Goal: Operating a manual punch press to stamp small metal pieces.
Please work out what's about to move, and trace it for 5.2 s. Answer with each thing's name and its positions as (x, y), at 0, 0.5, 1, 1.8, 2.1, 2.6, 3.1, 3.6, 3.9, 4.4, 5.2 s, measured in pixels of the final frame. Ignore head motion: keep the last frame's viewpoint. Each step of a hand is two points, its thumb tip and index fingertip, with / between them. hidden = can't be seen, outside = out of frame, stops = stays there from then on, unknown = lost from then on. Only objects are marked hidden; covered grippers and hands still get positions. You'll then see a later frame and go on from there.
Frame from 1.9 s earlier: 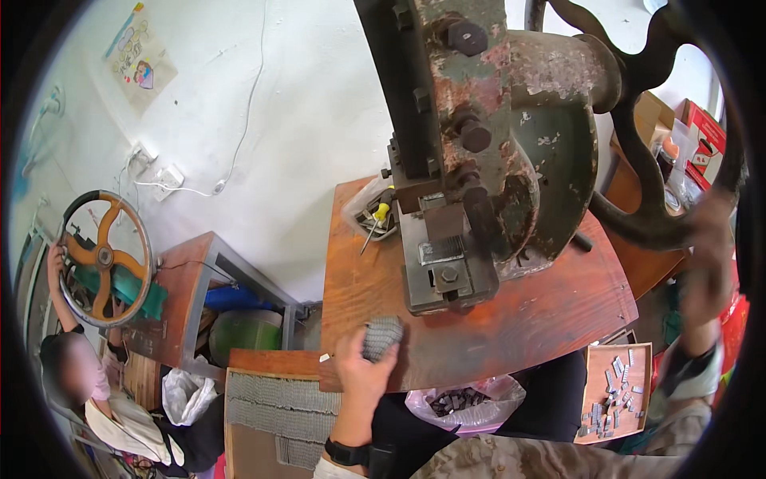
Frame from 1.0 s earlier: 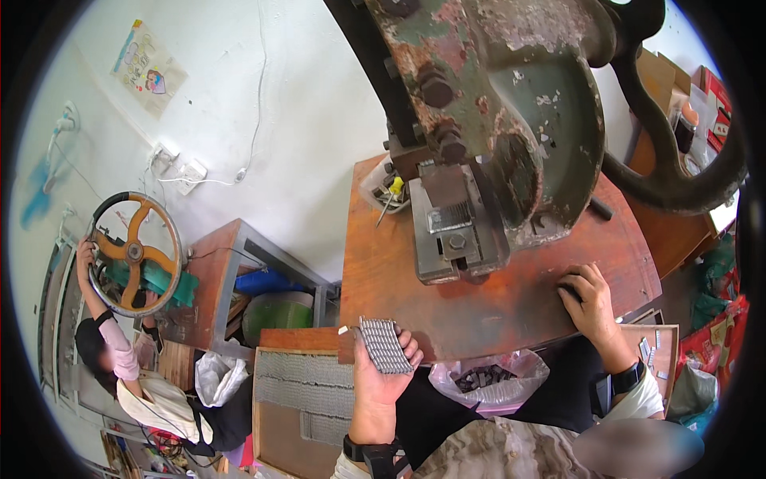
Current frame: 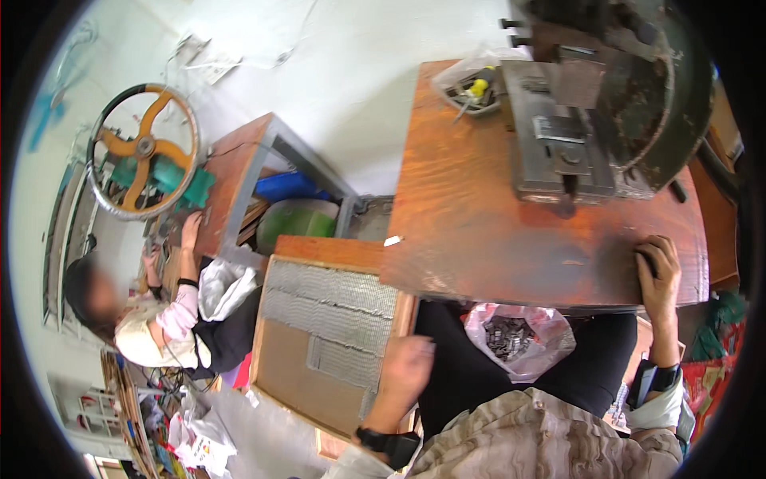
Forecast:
stack of small metal pieces: hidden (311, 347) (306, 350) (312, 349) (342, 286) (435, 215) (534, 136) (549, 132) (545, 140) (545, 144) (553, 136)
left hand: (425, 352)/(421, 347) (319, 351)/(305, 341) (309, 355)/(303, 346) (313, 357)/(303, 346) (344, 296)/(341, 275) (547, 128)/(521, 116) (513, 117)/(516, 99) (519, 133)/(528, 108) (525, 139)/(532, 113) (525, 143)/(530, 120) (543, 136)/(552, 117)
right hand: (643, 257)/(644, 250) (644, 255)/(645, 247) (638, 257)/(641, 249) (644, 255)/(645, 247) (635, 259)/(639, 252) (628, 262)/(632, 253) (619, 241)/(626, 227) (576, 164)/(594, 119) unknown

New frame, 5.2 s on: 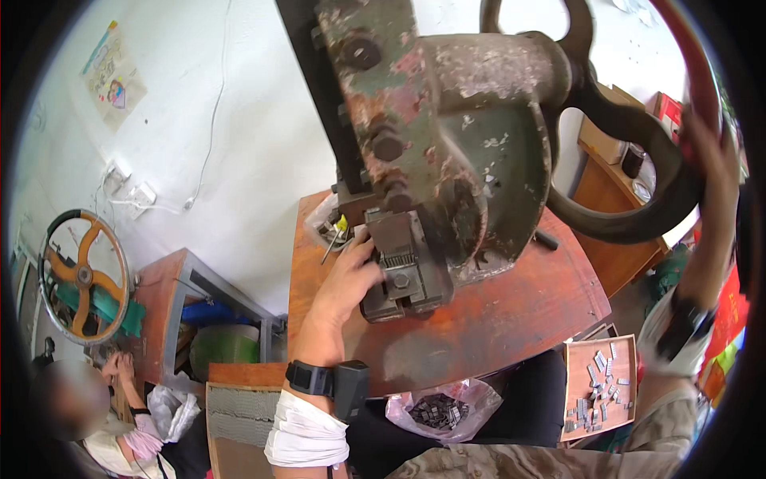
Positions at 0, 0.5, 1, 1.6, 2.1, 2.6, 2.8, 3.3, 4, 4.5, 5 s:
stack of small metal pieces: (396, 257) (365, 247) (330, 337) (381, 357) (398, 351) (393, 349) (385, 348) (369, 416) hidden hidden hidden
left hand: (385, 263)/(395, 240) (393, 248)/(377, 236) (346, 345)/(321, 330) (388, 371)/(350, 339) (408, 362)/(379, 341) (407, 359)/(380, 341) (391, 349)/(373, 341) (332, 396)/(378, 402) (369, 435)/(352, 427) (286, 467)/(272, 462) (292, 468)/(275, 456)

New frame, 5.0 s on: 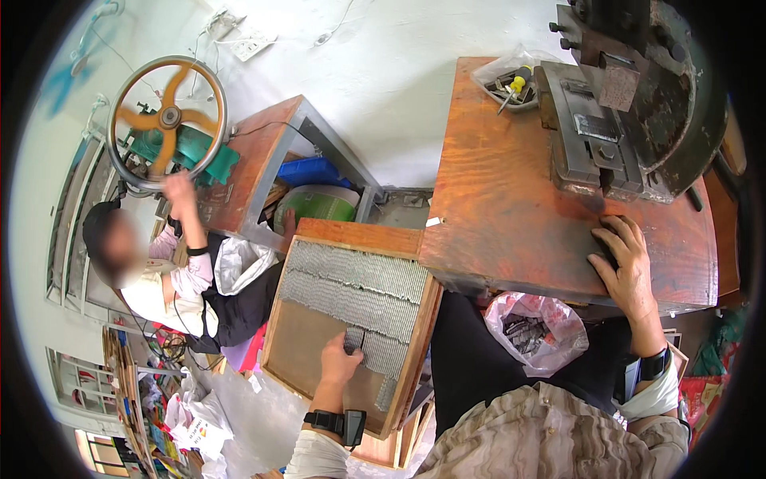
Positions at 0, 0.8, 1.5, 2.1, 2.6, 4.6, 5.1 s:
stack of small metal pieces: (354, 341) (473, 190) (574, 131) (580, 131) stops
left hand: (358, 351)/(344, 333) (479, 205)/(465, 176) (565, 119)/(564, 102) (557, 123)/(557, 104) (559, 125)/(566, 104) (603, 143)/(572, 110) (587, 129)/(571, 109)
right hand: (597, 260)/(602, 232) (582, 264)/(592, 236) (586, 261)/(594, 235) (584, 150)/(607, 113) (591, 151)/(609, 102) unknown

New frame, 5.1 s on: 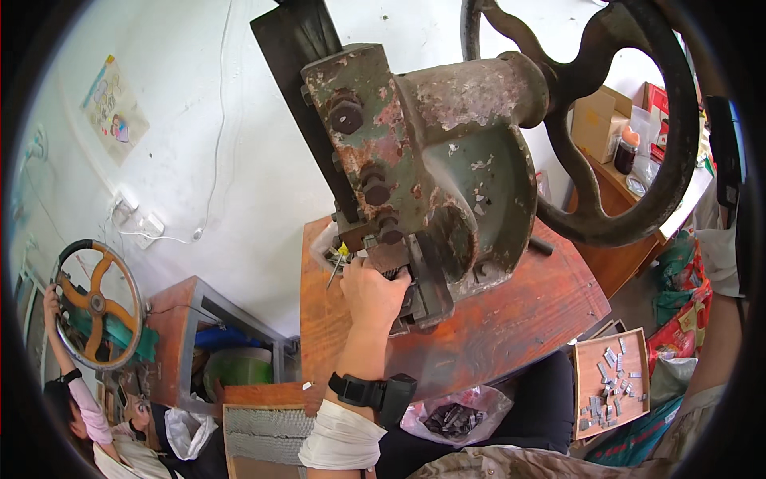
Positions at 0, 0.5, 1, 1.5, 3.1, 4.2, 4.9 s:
stack of small metal pieces: (397, 275) (360, 359) (360, 363) (367, 422) hidden hidden hidden
stack of small metal pieces: hidden hidden hidden hidden (319, 478) (383, 273) (394, 277)
left hand: (401, 269)/(385, 258) (365, 367)/(342, 350) (356, 359)/(355, 358) (340, 403)/(376, 405) outside/(308, 475) (391, 280)/(374, 272) (376, 278)/(375, 258)
right hand: outside (636, 233)/(638, 197) (517, 326)/(516, 314) (514, 325)/(513, 316) (525, 314)/(522, 307) (509, 328)/(509, 318) (436, 306)/(442, 284)

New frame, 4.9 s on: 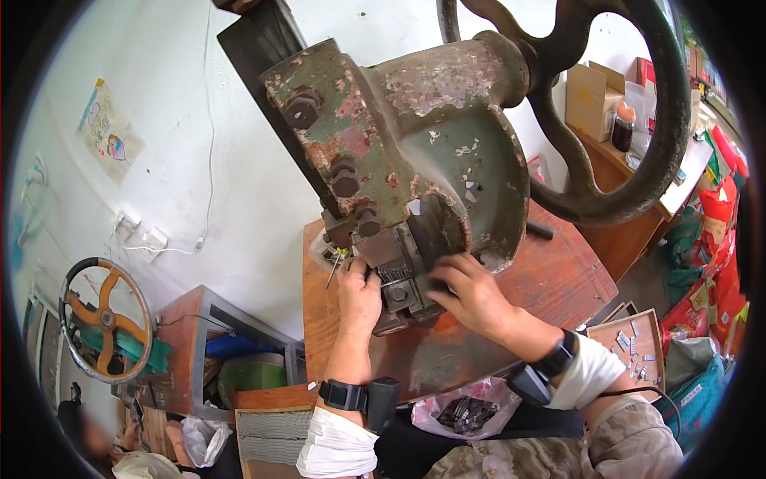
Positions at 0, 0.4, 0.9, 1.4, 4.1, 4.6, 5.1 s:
stack of small metal pieces: (393, 272) (397, 268) (401, 264) (399, 266) (338, 345) (402, 363) (403, 359)
left hand: (374, 274)/(372, 254) (378, 267)/(376, 251) (381, 266)/(377, 250) (384, 269)/(379, 247) (346, 353)/(335, 340) (408, 380)/(381, 356) (418, 365)/(385, 349)
right hand: (434, 299)/(438, 275) (404, 277)/(417, 243) (398, 281)/(419, 240) (403, 278)/(407, 234) unknown

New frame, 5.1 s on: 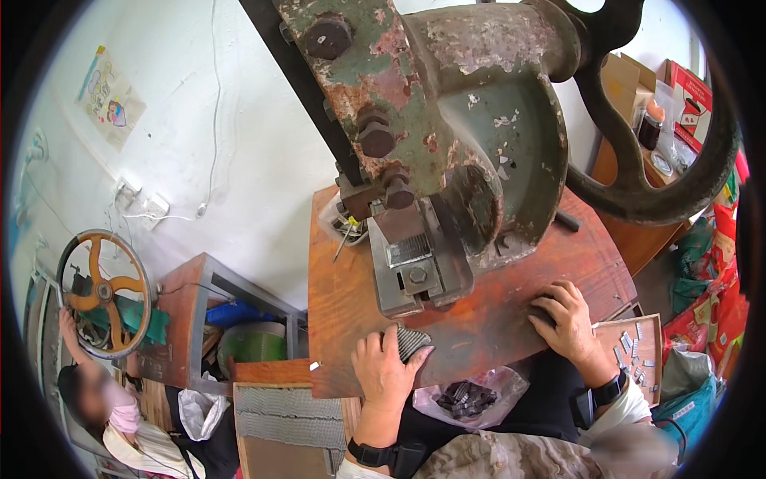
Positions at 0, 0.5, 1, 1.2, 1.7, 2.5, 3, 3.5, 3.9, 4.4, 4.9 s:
stack of small metal pieces: (412, 342) (414, 346) (353, 394) (373, 414) hidden hidden hidden hidden hidden hidden hidden
stack of small metal pieces: hidden hidden hidden hidden hidden (338, 460) (340, 459) (313, 449) (379, 259) (401, 249) (411, 247)
left hand: (428, 350)/(394, 331) (429, 352)/(398, 334) (315, 378)/(360, 381) (340, 396)/(381, 401) (422, 414)/(411, 411) (348, 464)/(329, 452) (345, 467)/(326, 454) (319, 452)/(311, 442) (385, 270)/(370, 257) (389, 243)/(389, 222) (389, 247)/(388, 224)
right hand: (536, 319)/(539, 302) (535, 319)/(538, 303) (538, 314)/(539, 301) (539, 311)/(540, 300) (542, 308)/(543, 298) (549, 300)/(549, 292) (549, 300)/(548, 292) (542, 308)/(541, 298) (536, 312)/(537, 301) (533, 316)/(535, 304) (423, 258)/(435, 226)

